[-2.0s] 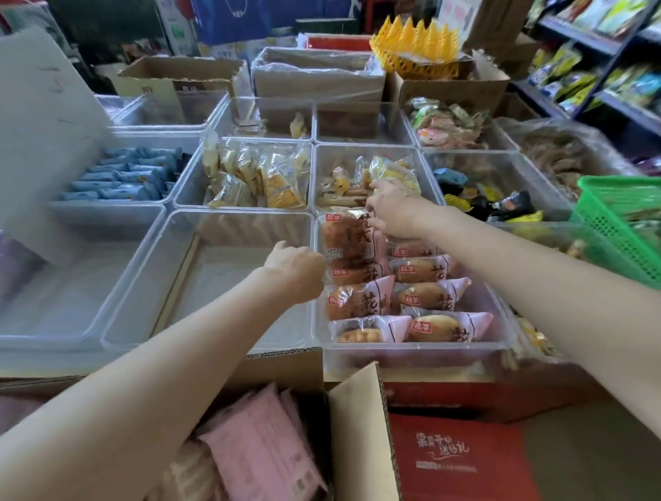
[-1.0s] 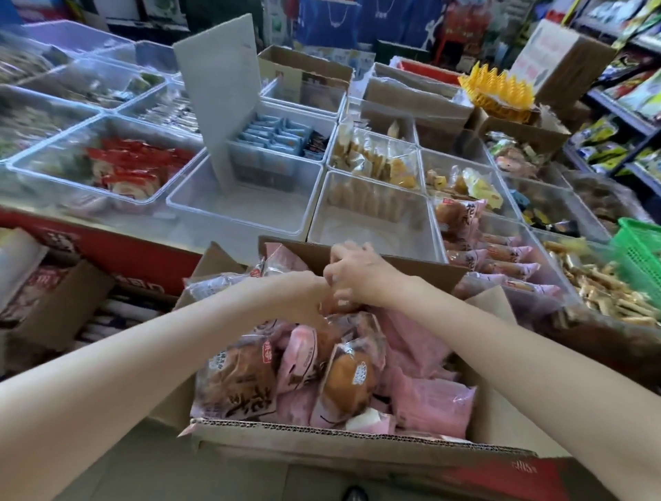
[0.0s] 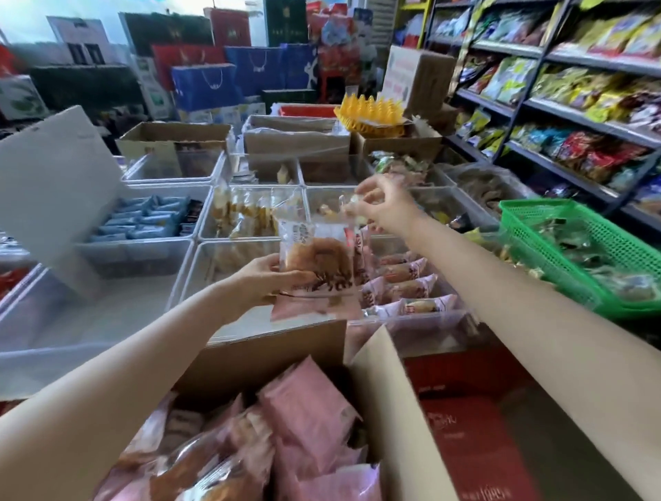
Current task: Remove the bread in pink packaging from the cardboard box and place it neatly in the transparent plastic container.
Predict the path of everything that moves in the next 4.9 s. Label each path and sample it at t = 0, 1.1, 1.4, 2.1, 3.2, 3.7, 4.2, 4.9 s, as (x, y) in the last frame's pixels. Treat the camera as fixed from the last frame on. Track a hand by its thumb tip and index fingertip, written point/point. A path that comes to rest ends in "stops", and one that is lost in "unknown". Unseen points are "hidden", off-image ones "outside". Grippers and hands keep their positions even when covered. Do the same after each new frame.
bread in pink and clear wrapper: (318, 267) (353, 264) (357, 259) (356, 253) stops
bread in pink and clear wrapper: outside outside outside outside (272, 276) (365, 190) (362, 274) (365, 273)
left hand: (319, 283)/(310, 267) (344, 280)/(338, 265) (350, 283)/(346, 269) (199, 436)/(214, 420) (254, 306)/(270, 294) (360, 219)/(343, 213) (337, 284)/(338, 270) (293, 314)/(303, 320)
right hand: (341, 207)/(355, 196) (367, 259)/(357, 234) (376, 260)/(370, 236) (251, 424)/(237, 413) (342, 205)/(341, 207) (386, 192)/(392, 192) (367, 261)/(380, 257) (319, 291)/(312, 295)

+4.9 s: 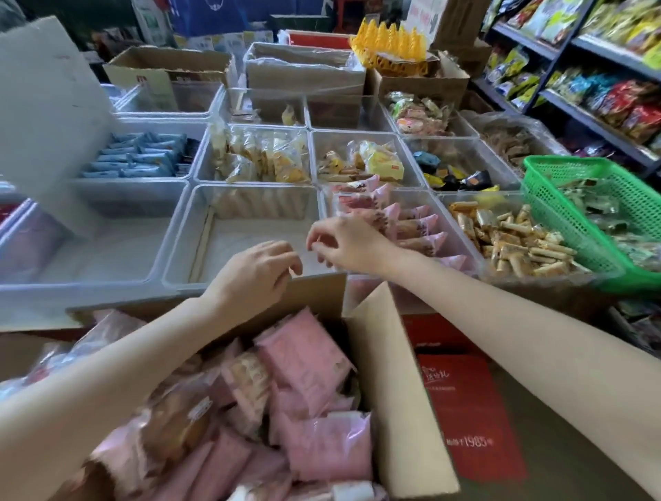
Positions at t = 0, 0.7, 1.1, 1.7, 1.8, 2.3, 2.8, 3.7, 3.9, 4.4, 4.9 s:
bread in pink and clear wrapper: (176, 418) (175, 429) (245, 298) (390, 186) (399, 175) (420, 142) (375, 250) stops
left hand: (285, 265)/(296, 273) (152, 389)/(168, 369) (221, 325)/(233, 284) (370, 161)/(369, 169) (387, 144)/(385, 151) (419, 161)/(410, 159) (360, 246)/(359, 226) (234, 304)/(251, 286) (145, 383)/(162, 349) (77, 443)/(89, 415) (47, 456)/(70, 424)
right hand: (315, 243)/(308, 247) (208, 384)/(194, 377) (250, 247)/(244, 245) (424, 172)/(424, 169) (417, 180)/(416, 145) (427, 138)/(423, 136) (391, 239)/(387, 224) (274, 321)/(272, 315) (195, 382)/(197, 344) (90, 432)/(103, 407) (72, 451)/(78, 441)

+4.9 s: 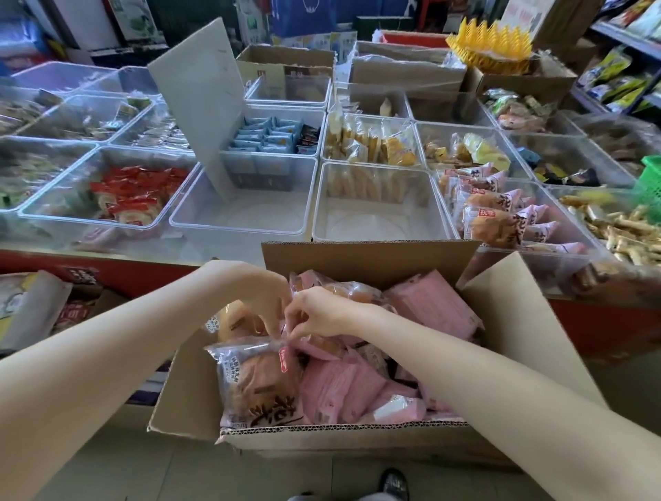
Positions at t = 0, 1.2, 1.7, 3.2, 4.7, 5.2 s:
bread in pink and clear wrapper: (260, 384) (551, 99) (532, 145) (512, 187) (521, 176) (521, 176)
bread in pink and clear wrapper: (351, 294) hidden hidden hidden (329, 290) (441, 251)
left hand: (273, 337)/(278, 322) (544, 108)/(544, 113) (535, 146)/(537, 146) (481, 194)/(477, 193) (316, 296)/(325, 276) (428, 251)/(407, 236)
right hand: (290, 337)/(290, 332) (558, 116)/(568, 86) (555, 136)/(544, 141) (513, 194)/(514, 175) (342, 284)/(338, 277) (441, 200)/(433, 190)

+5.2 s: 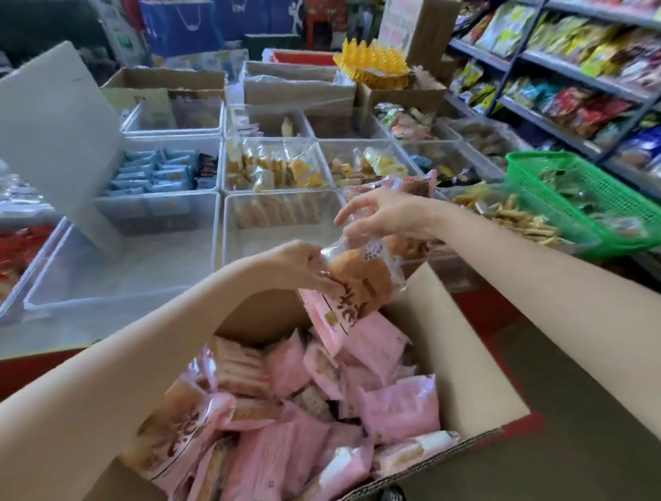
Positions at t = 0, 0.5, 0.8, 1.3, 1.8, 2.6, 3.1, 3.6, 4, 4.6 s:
bread in pink and clear wrapper: (354, 286) (427, 222) (444, 191) (457, 152) (426, 206) (428, 191) stops
bread in pink and clear wrapper: (176, 434) hidden hidden hidden hidden hidden (166, 427) (179, 324) (290, 206) (468, 155)
left hand: (342, 290)/(319, 276) (426, 218)/(415, 222) (435, 185)/(426, 198) (411, 198)/(409, 189) (387, 221)/(389, 209) (371, 222)/(384, 207) (184, 381)/(184, 360) (158, 266)/(158, 262) (256, 160)/(257, 155) (447, 137)/(443, 135)
right hand: (343, 236)/(335, 225) (446, 203)/(439, 200) (477, 162)/(465, 178) (461, 167)/(469, 143) (435, 197)/(416, 186) (400, 181)/(376, 166) (222, 370)/(212, 361) (182, 313)/(197, 305) (318, 205)/(327, 188) (469, 176)/(468, 148)

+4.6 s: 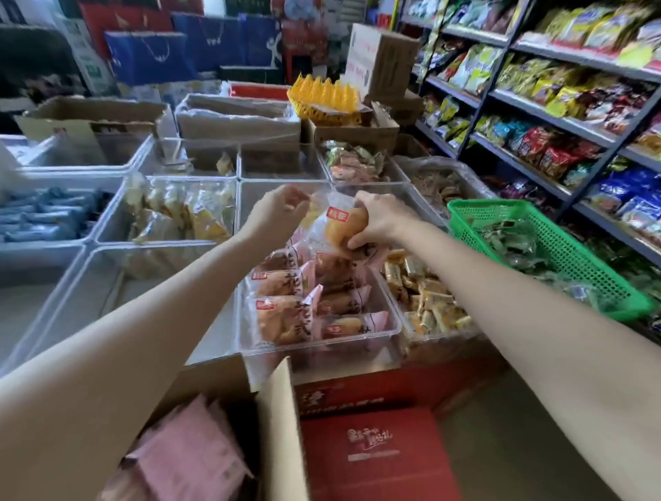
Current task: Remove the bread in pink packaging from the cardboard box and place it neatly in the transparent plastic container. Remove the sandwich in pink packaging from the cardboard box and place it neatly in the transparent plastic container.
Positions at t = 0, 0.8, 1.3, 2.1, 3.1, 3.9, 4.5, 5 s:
bread in pink and clear wrapper: (341, 224) (338, 287) (350, 271) stops
sandwich in pink packet: outside outside outside outside outside (72, 303) (129, 291) (127, 291)
left hand: (307, 203)/(309, 199) (268, 324)/(269, 301) (154, 348)/(178, 328) outside outside (11, 309)/(20, 294) (68, 316)/(85, 293) (58, 315)/(75, 307)
right hand: (344, 249)/(351, 211) (347, 284)/(343, 250) (238, 286)/(241, 281) outside outside (72, 297)/(78, 293) (149, 276)/(151, 276) (132, 281)/(137, 268)

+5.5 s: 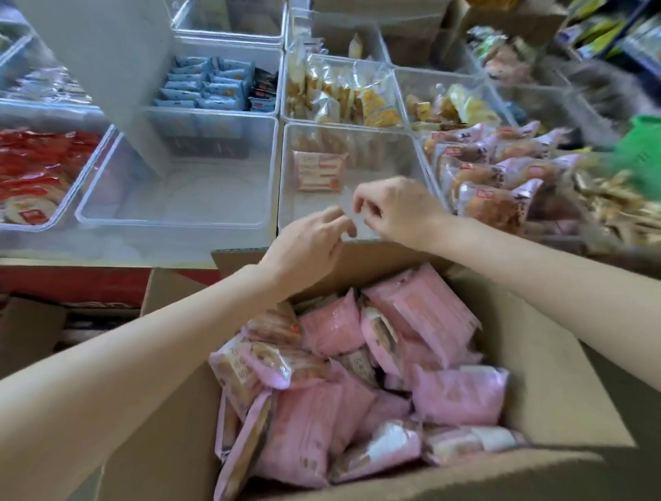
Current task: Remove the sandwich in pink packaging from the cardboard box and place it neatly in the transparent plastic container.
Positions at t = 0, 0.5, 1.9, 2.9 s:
sandwich in pink packet: (381, 339) (360, 319) (321, 180) (305, 192)
left hand: (335, 235)/(348, 233) (329, 333)/(337, 297) (278, 188)/(290, 184) (265, 340)/(271, 317)
right hand: (362, 204)/(354, 205) (350, 298)/(342, 289) (331, 161)/(320, 160) (276, 370)/(294, 359)

